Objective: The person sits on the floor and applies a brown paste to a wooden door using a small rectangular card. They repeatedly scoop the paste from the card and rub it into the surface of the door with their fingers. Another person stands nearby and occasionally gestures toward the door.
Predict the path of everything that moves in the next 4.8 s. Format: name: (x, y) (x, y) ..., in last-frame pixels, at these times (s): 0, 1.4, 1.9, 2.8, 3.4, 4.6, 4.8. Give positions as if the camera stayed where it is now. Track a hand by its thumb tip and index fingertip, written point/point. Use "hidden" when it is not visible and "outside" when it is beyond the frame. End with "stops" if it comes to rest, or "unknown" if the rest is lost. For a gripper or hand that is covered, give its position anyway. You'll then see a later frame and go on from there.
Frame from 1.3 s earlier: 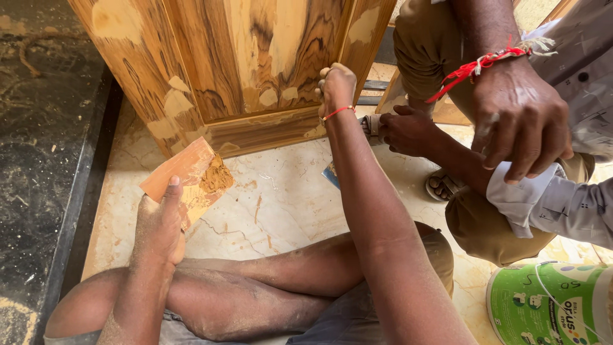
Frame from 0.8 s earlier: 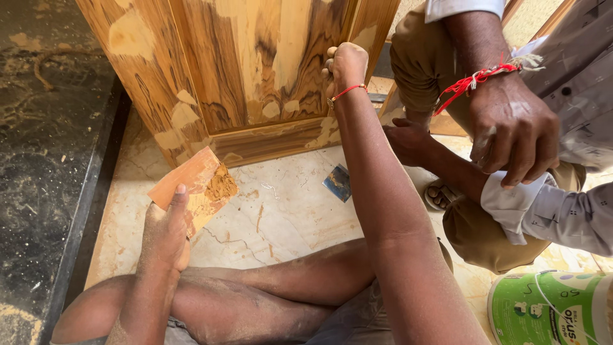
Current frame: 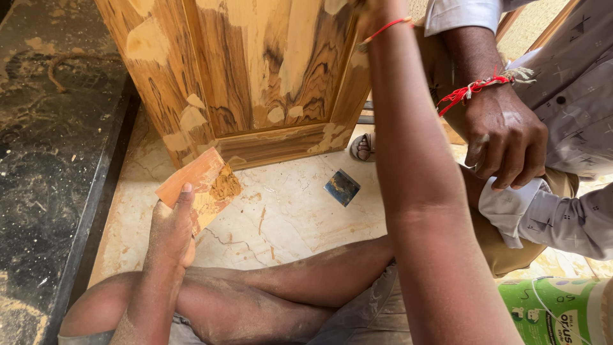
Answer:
orange rectangular card with brown paste: (200, 188) (201, 190) (195, 191) (168, 191) (167, 186) (203, 240) (198, 244)
left hand: (187, 187)/(193, 181) (189, 187)/(198, 181) (181, 188)/(188, 179) (147, 193)/(153, 178) (146, 188)/(154, 182) (175, 248)/(185, 232) (173, 251)/(187, 237)
right hand: (377, 1)/(371, 1) (336, 99)/(326, 90) (268, 177)/(255, 173) (276, 212)/(264, 207) (271, 206)/(253, 197) (264, 244)/(234, 225) (267, 230)/(247, 215)

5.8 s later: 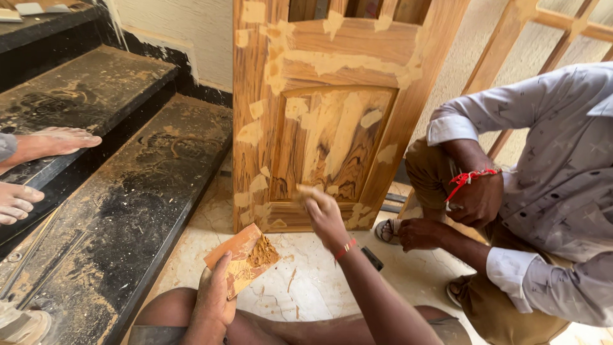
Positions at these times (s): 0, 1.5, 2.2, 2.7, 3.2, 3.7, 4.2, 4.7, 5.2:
right hand: (308, 199)/(296, 191) (285, 106)/(282, 93) (291, 108)/(287, 95) (286, 106)/(283, 91) (297, 110)/(287, 104) (289, 110)/(285, 89) (285, 113)/(282, 98) (294, 109)/(289, 93) (291, 104)/(284, 93)

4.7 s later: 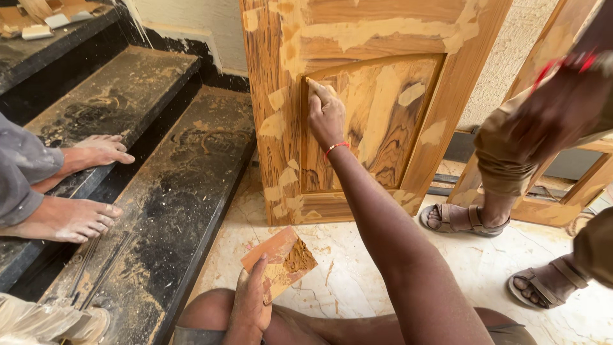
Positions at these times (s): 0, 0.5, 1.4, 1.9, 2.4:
orange rectangular card with brown paste: (280, 262) (281, 260) (358, 281) (371, 306) (353, 304)
left hand: (265, 254)/(265, 251) (265, 256)/(264, 256) (339, 270)/(346, 256) (351, 293)/(363, 280) (333, 294)/(347, 277)
right hand: (316, 96)/(309, 79) (313, 91)/(305, 79) (427, 310)/(416, 277) outside/(419, 320) (403, 342)/(395, 316)

